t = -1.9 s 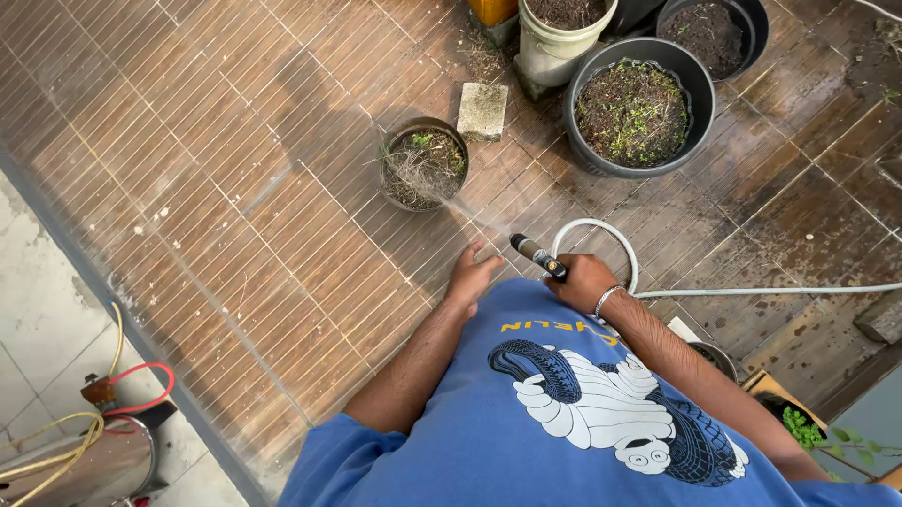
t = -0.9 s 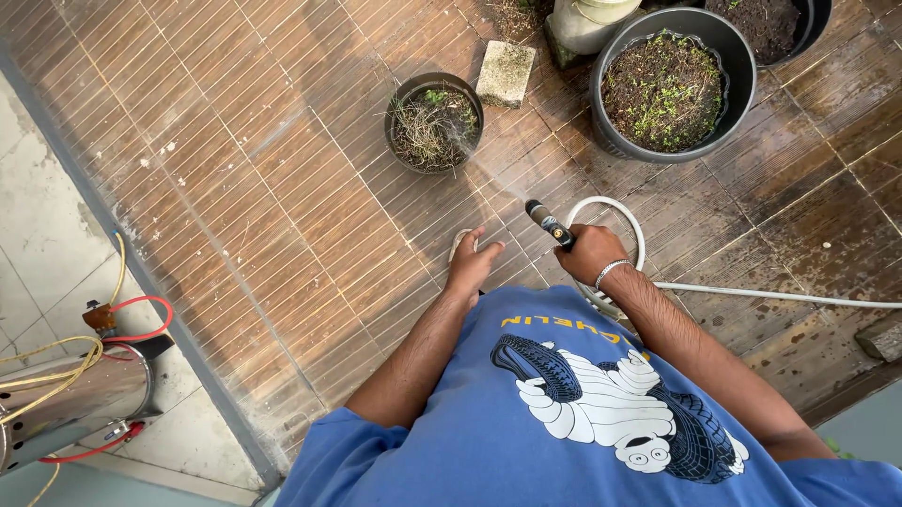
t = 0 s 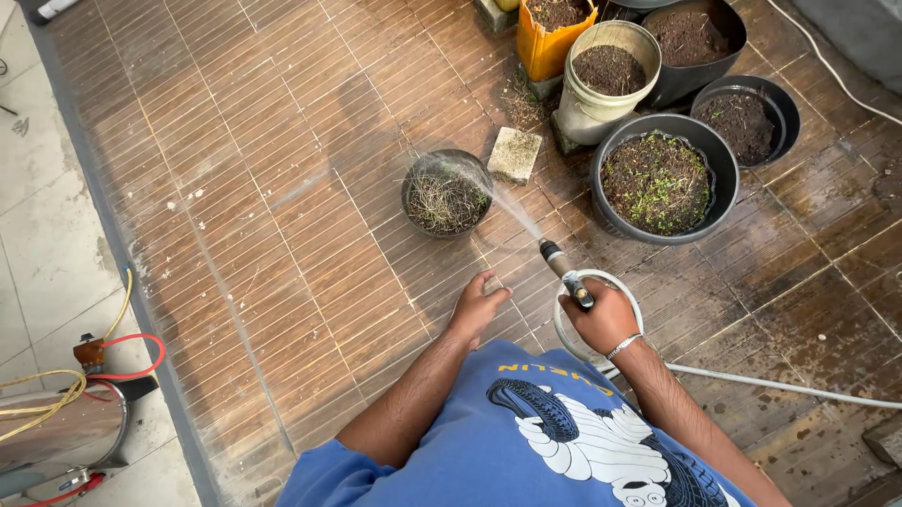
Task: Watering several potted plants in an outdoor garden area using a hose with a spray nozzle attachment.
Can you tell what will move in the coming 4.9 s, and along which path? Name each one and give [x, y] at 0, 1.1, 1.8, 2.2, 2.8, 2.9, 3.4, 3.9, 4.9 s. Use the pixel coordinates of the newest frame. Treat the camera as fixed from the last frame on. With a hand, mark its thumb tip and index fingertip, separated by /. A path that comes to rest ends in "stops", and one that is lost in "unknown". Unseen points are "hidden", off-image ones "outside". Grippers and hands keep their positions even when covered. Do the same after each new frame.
garden hose spray nozzle: [565, 272] [585, 237] [609, 233] [627, 233] [644, 243] [646, 243] [641, 240] [653, 240] [546, 239]
left hand: [509, 291]/[495, 272] [571, 304]/[587, 242] [587, 309]/[605, 243] [597, 308]/[618, 244] [607, 316]/[634, 253] [607, 315]/[635, 253] [605, 314]/[632, 251] [607, 314]/[637, 247] [542, 312]/[554, 246]
right hand: [562, 299]/[575, 299] [575, 270]/[584, 264] [594, 265]/[605, 264] [607, 262]/[616, 259] [623, 271]/[633, 269] [622, 271]/[633, 267] [620, 271]/[629, 267] [628, 265]/[639, 266] [541, 292]/[547, 266]

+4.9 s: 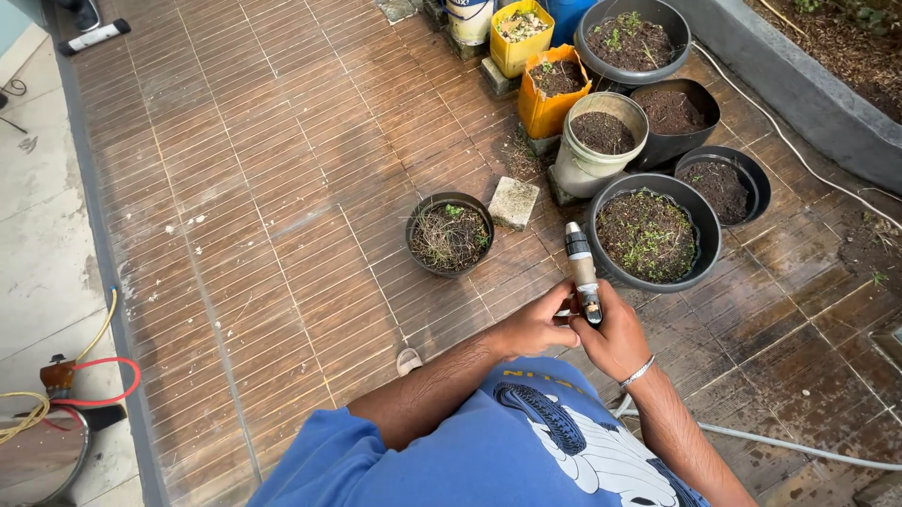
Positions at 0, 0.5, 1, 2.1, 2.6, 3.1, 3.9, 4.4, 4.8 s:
garden hose spray nozzle: [582, 270] [439, 295] [316, 315] [152, 259] [122, 268] [137, 261] [200, 228] [229, 220] [233, 216]
left hand: [575, 340]/[588, 279] [452, 361]/[460, 303] [345, 377]/[327, 316] [146, 291]/[175, 262] [111, 304]/[148, 274] [125, 299]/[162, 270] [174, 279]/[211, 246] [196, 269]/[236, 237] [205, 265]/[242, 233]
right hand: [576, 320]/[583, 295] [447, 338]/[446, 310] [330, 352]/[331, 335] [169, 288]/[176, 275] [135, 296]/[140, 287] [149, 289]/[154, 279] [200, 253]/[211, 244] [232, 249]/[244, 247] [234, 243]/[246, 243]

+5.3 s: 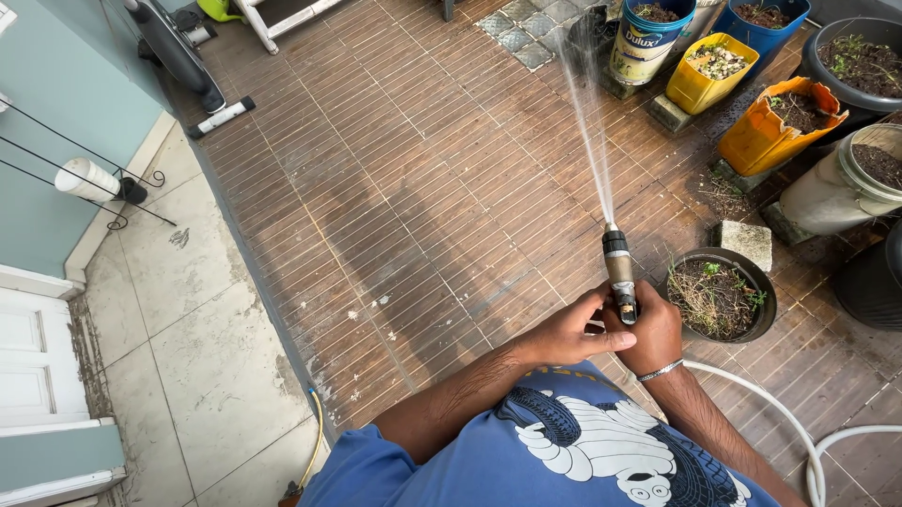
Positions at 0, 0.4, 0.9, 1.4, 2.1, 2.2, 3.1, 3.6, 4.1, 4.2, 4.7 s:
garden hose spray nozzle: [619, 273] [618, 276] [617, 277] [617, 274] [627, 257] [633, 254] [635, 241] [647, 240] stops
left hand: [626, 342]/[628, 297] [624, 345]/[626, 300] [621, 345]/[627, 303] [613, 338]/[622, 295] [616, 318]/[627, 264] [622, 314]/[632, 259] [629, 294]/[637, 251] [635, 300]/[648, 249] [632, 298]/[645, 247] stops
right hand: [608, 305]/[624, 300] [607, 307]/[624, 304] [605, 308]/[620, 301] [603, 301]/[615, 293] [609, 280]/[621, 273] [613, 277]/[628, 273] [620, 268]/[634, 265] [631, 266]/[644, 266] stops

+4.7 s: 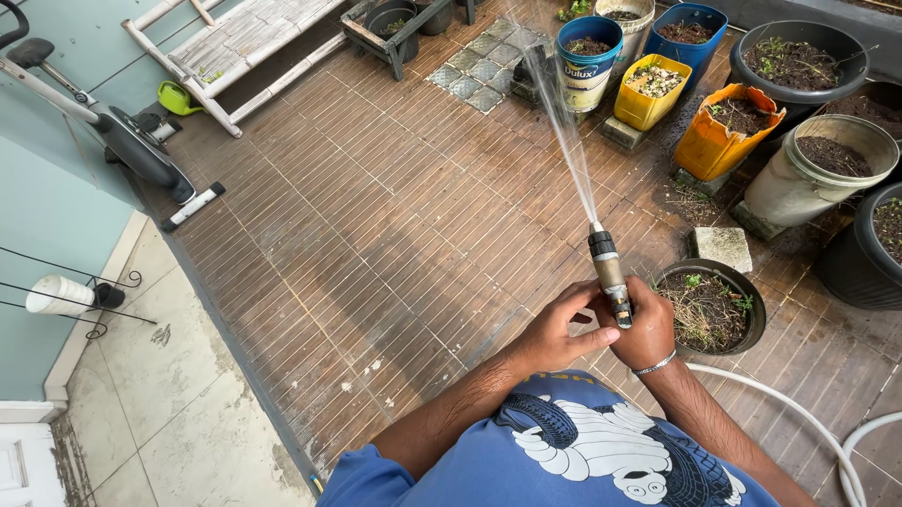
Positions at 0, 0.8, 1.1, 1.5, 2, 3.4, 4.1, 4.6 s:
garden hose spray nozzle: [609, 275] [611, 273] [613, 273] [603, 276] [604, 277] [668, 296] [692, 387] outside
left hand: [615, 338]/[610, 280] [616, 338]/[612, 280] [616, 337]/[613, 279] [613, 339]/[609, 292] [613, 338]/[609, 289] [641, 372]/[650, 306] [604, 424]/[669, 382] outside
right hand: [601, 300]/[613, 297] [603, 298]/[613, 292] [605, 297]/[617, 297] [599, 306]/[605, 294] [600, 308]/[608, 300] [645, 318]/[654, 313] [657, 391]/[668, 391] outside

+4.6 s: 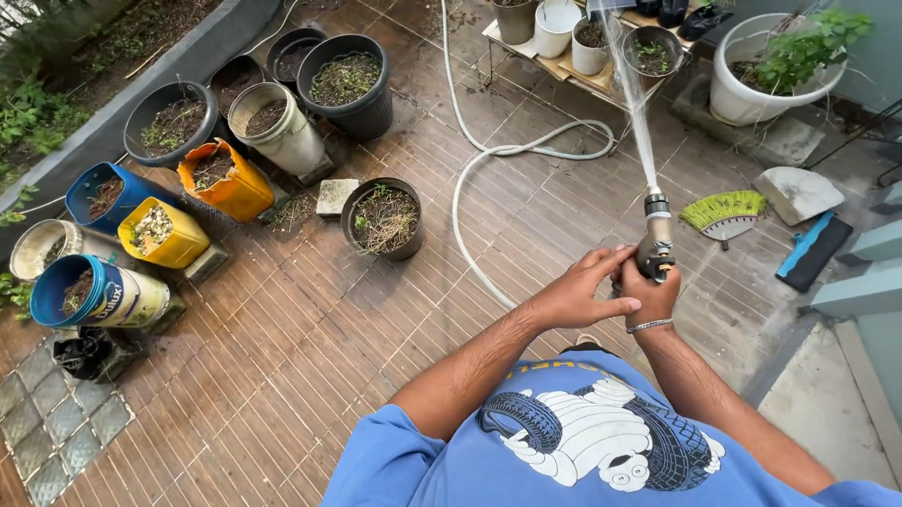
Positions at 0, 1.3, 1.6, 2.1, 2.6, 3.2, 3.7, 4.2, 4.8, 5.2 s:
garden hose spray nozzle: [658, 235] [666, 229] [653, 230] [649, 239] [640, 240] [645, 243] [641, 241] [643, 244] [649, 252] [649, 254]
left hand: [635, 311]/[632, 244] [629, 312]/[642, 237] [626, 304]/[631, 237] [623, 318]/[626, 245] [622, 321]/[621, 247] [627, 325]/[624, 250] [625, 323]/[623, 248] [628, 326]/[626, 251] [628, 333]/[630, 259] [628, 336]/[631, 259]
right hand: [625, 252]/[621, 257] [633, 249]/[628, 260] [623, 251]/[616, 261] [619, 260]/[613, 267] [614, 262]/[618, 261] [617, 262]/[622, 264] [615, 262]/[618, 263] [617, 265]/[622, 267] [621, 269]/[623, 274] [623, 272]/[625, 275]

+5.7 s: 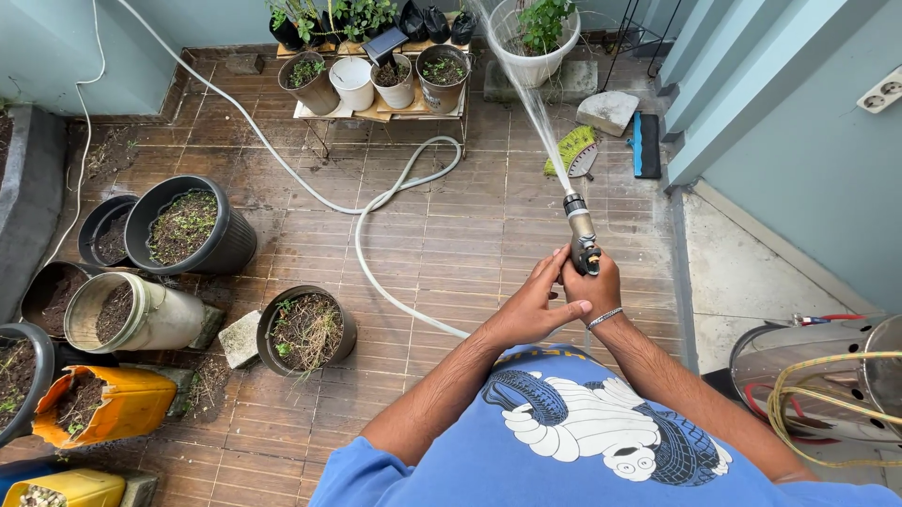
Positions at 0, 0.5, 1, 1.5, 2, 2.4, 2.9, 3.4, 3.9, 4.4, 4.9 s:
garden hose spray nozzle: [581, 232] [583, 236] [580, 237] [574, 238] [557, 242] [563, 238] [540, 243] [530, 244] [537, 239] [533, 239] [530, 234]
left hand: [590, 310]/[567, 243] [591, 313]/[568, 247] [590, 312]/[568, 248] [587, 309]/[564, 247] [575, 301]/[558, 254] [575, 303]/[556, 258] [563, 292]/[540, 254] [558, 292]/[538, 256] [558, 288]/[542, 255] [557, 287]/[542, 254] [555, 282]/[532, 248]
right hand: [564, 254]/[567, 260] [563, 257]/[570, 264] [564, 260]/[568, 262] [560, 261]/[566, 265] [552, 269]/[555, 266] [554, 263]/[560, 265] [536, 269]/[541, 266] [530, 274]/[534, 271] [533, 264]/[537, 264] [531, 265]/[534, 263] [530, 260]/[530, 257]

